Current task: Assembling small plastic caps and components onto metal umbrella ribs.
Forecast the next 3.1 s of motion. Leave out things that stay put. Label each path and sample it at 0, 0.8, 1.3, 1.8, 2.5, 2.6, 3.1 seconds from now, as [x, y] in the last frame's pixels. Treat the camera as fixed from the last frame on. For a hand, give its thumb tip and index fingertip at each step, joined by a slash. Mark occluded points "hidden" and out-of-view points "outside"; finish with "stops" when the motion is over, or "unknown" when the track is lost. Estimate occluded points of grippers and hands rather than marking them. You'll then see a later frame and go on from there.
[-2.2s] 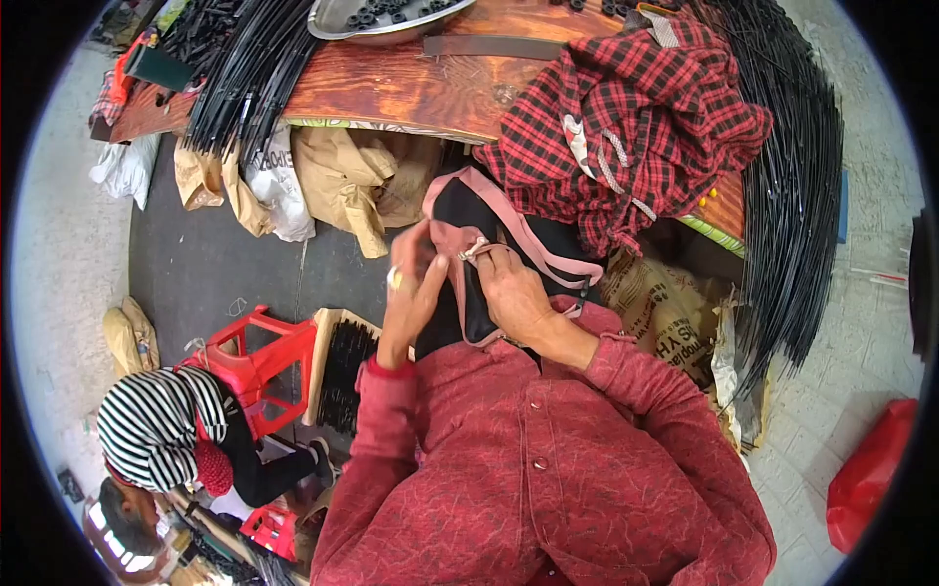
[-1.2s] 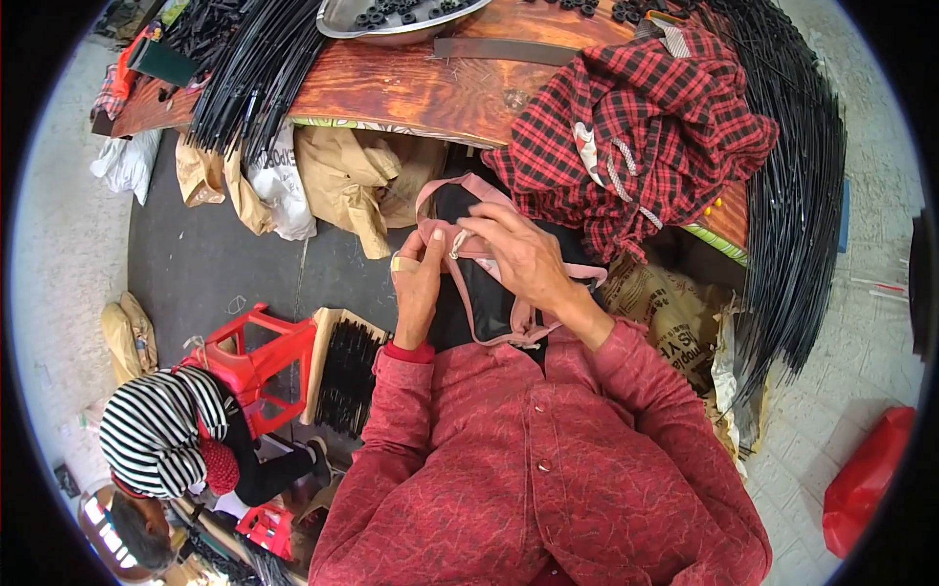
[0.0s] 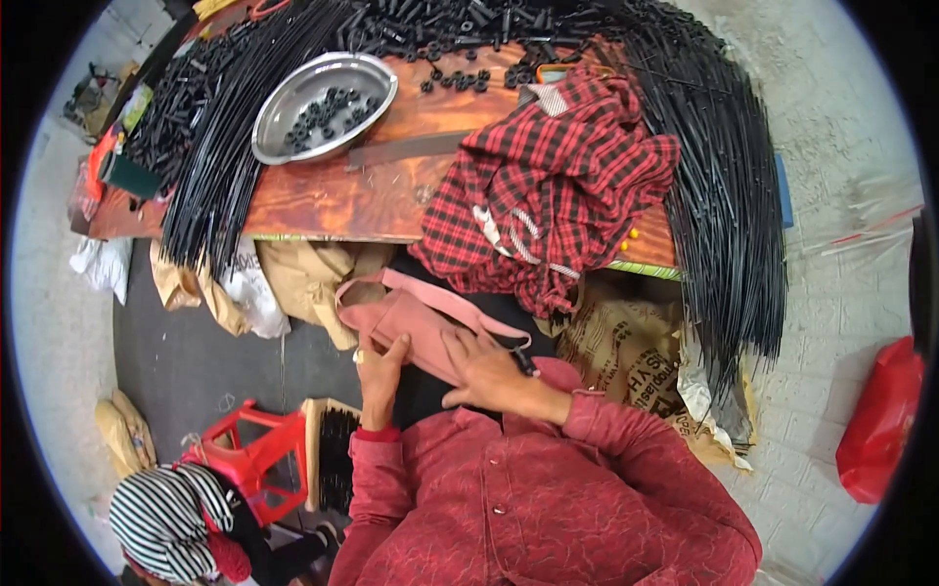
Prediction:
pink fabric pouch with strap: [418, 331] [480, 354] [503, 383] [501, 400] [499, 391] [501, 390] [751, 465]
left hand: [403, 335]/[383, 314] [424, 332]/[432, 320] [413, 359]/[431, 369] [472, 399]/[471, 400] [503, 356]/[517, 346] [508, 357]/[521, 346] [611, 347]/[618, 349]
right hand: [450, 400]/[451, 331] [527, 366]/[504, 348] [543, 410]/[526, 382] [521, 410]/[483, 359] [532, 414]/[513, 382] [532, 414]/[515, 383] [760, 493]/[782, 456]

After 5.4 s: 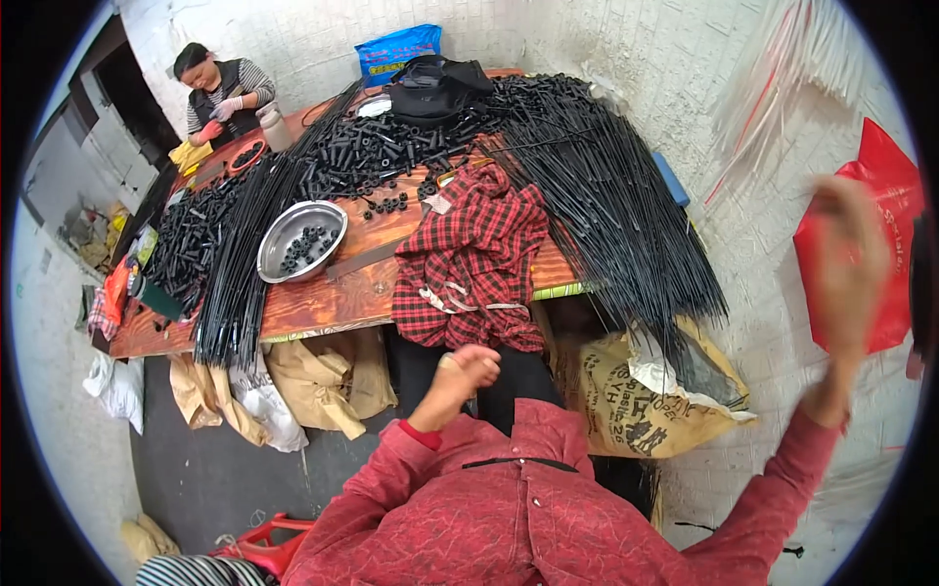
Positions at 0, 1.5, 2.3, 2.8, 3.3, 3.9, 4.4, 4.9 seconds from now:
red and black plaid apron: [469, 261] [398, 191] [363, 363] [373, 371] [374, 325] [318, 406] [344, 343] [438, 303]
left hand: [489, 360]/[495, 357] [207, 222]/[228, 189] [256, 200]/[275, 208] [272, 266]/[285, 256] [416, 405]/[384, 381] [97, 406]/[106, 359] [72, 361]/[88, 349] [169, 423]/[173, 411]
right hand: [757, 219]/[746, 189] outside [453, 388]/[441, 361] [415, 350]/[435, 362] [289, 80]/[265, 124] [454, 332]/[437, 256] [516, 247]/[497, 220] [712, 272]/[716, 241]

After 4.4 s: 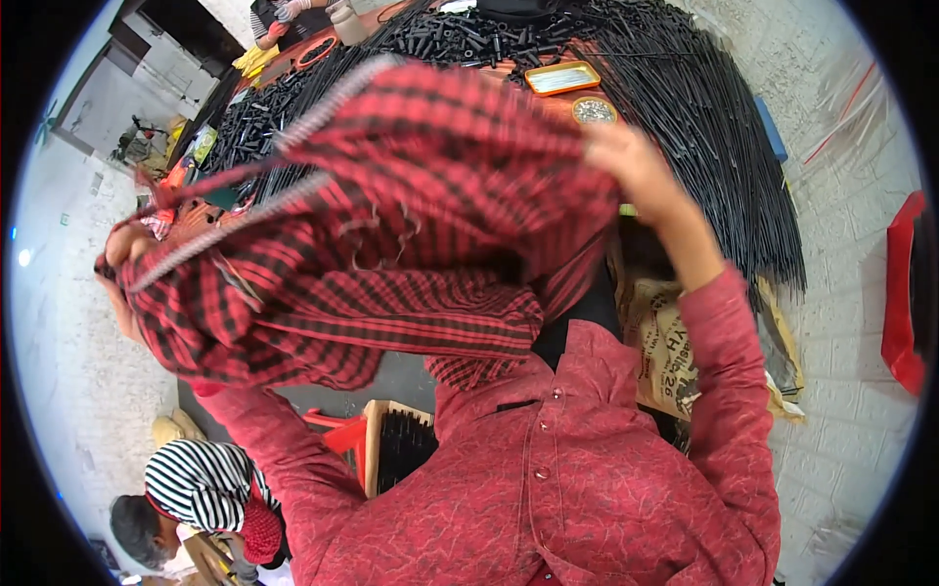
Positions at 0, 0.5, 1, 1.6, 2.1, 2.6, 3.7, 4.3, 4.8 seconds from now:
red and black plaid apron: [389, 234] [490, 201] [516, 340] [546, 328] [532, 329] [564, 322] [551, 324] [536, 294] [524, 292]
left hand: [101, 271]/[119, 255] [204, 325]/[208, 312] [446, 365]/[449, 341] [461, 303]/[453, 286] [454, 320]/[452, 296] [484, 325]/[480, 296] [486, 294]/[478, 275] [440, 261]/[441, 249] [409, 100]/[416, 86]
right hand: [582, 158]/[564, 131] [785, 224]/[792, 192] [577, 305]/[573, 288] [637, 241]/[638, 241] [639, 265]/[643, 259] [760, 465]/[796, 485] [567, 174]/[567, 153] [562, 166]/[566, 149] [561, 175]/[560, 164]

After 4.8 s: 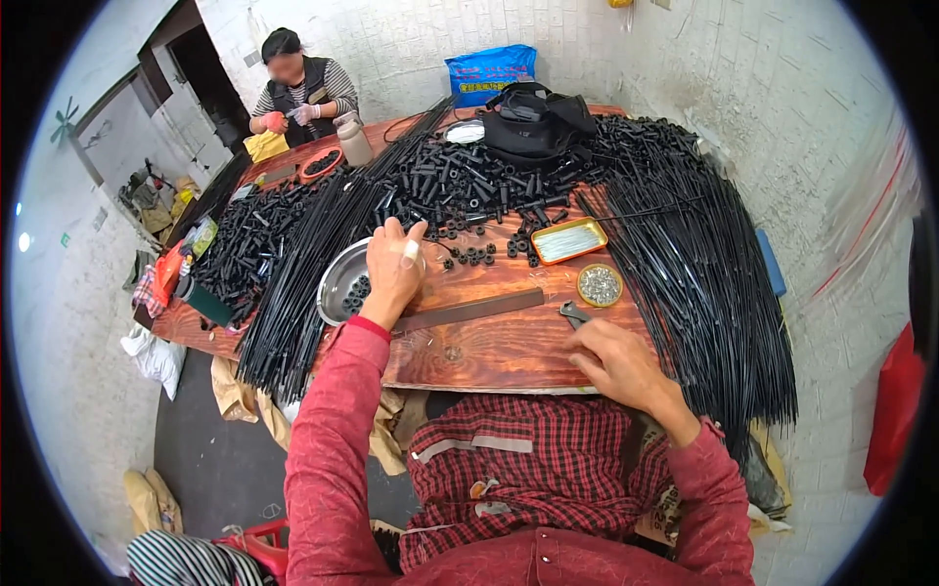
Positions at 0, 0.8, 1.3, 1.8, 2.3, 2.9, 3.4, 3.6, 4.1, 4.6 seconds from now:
black-framed eyeglasses: hidden [428, 288] [466, 368] [488, 424] [545, 453] outside hidden hidden hidden hidden
left hand: [413, 247]/[422, 232] [408, 212]/[405, 212] [427, 296]/[418, 307] [436, 341]/[416, 365] [440, 443]/[451, 433] outside unknown
right hand: [579, 355]/[578, 342] [575, 346]/[568, 313] [537, 392]/[520, 369] [558, 457]/[558, 441] [620, 464]/[622, 454] outside outside [755, 580]/[768, 581] [788, 565]/[796, 562] [734, 532]/[756, 510]

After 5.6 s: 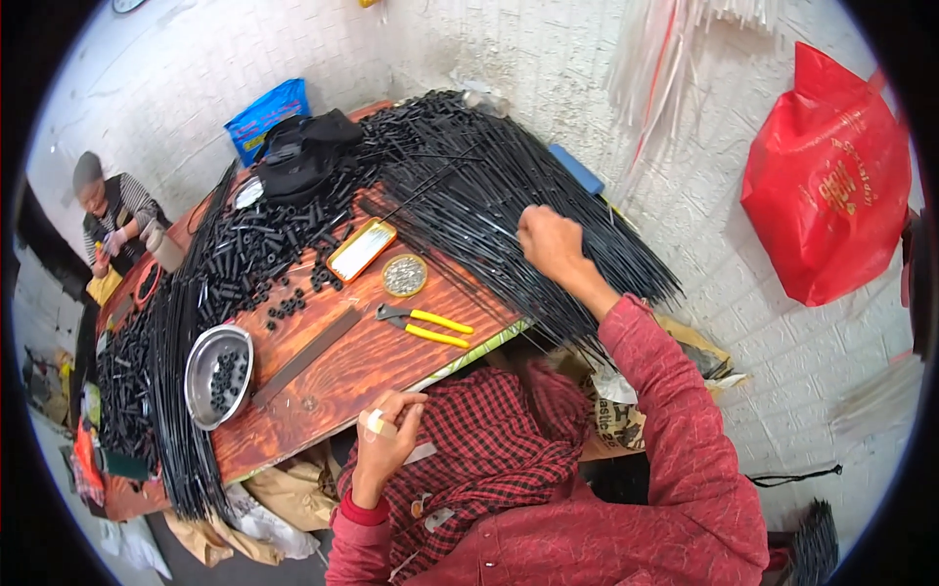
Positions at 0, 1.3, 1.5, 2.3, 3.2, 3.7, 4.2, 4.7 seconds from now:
handful of black umbrella ribs: hidden [579, 181] [571, 192] [624, 54] [375, 60] [460, 7] [363, 218] [281, 189]
left hand: [420, 406]/[423, 398] [453, 406]/[455, 398] [454, 408]/[456, 400] [444, 410]/[446, 404] [485, 327]/[485, 294] [379, 455]/[403, 456] [295, 367]/[311, 351] [304, 293]/[319, 284]
right hand: [521, 234]/[532, 226] [568, 175]/[573, 180] [559, 183]/[569, 186] [620, 19]/[604, 29] [358, 31]/[345, 56] outside [356, 208]/[352, 226] [284, 221]/[276, 240]

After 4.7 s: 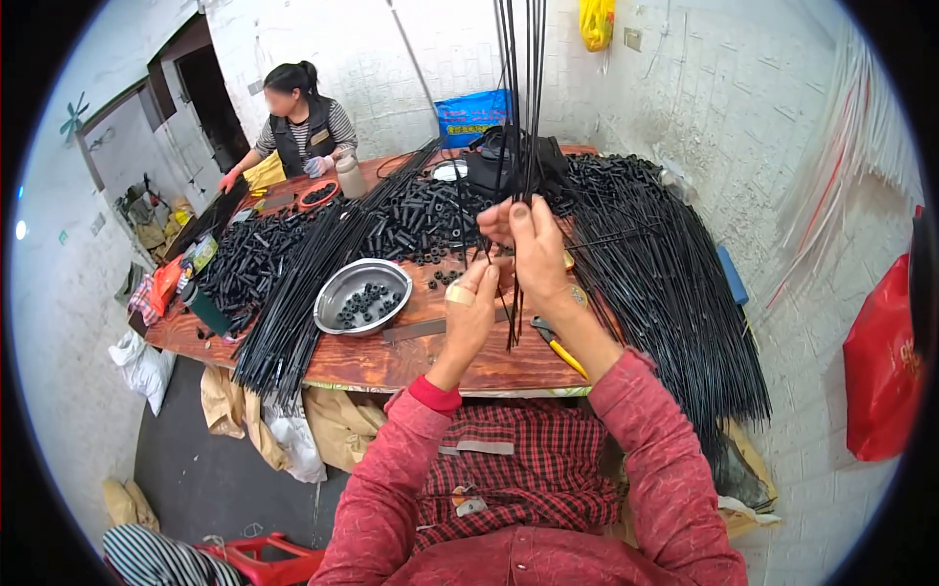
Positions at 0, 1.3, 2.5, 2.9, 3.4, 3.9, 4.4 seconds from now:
handful of black umbrella ribs: [521, 183] [545, 432] [495, 411] [492, 416] stops
left hand: [497, 270]/[510, 270] [514, 481]/[535, 471] [495, 401]/[508, 395] [486, 401]/[499, 401] stops
right hand: [519, 207]/[502, 218] [567, 453]/[547, 463] [504, 427]/[494, 429] [504, 430]/[495, 434] stops

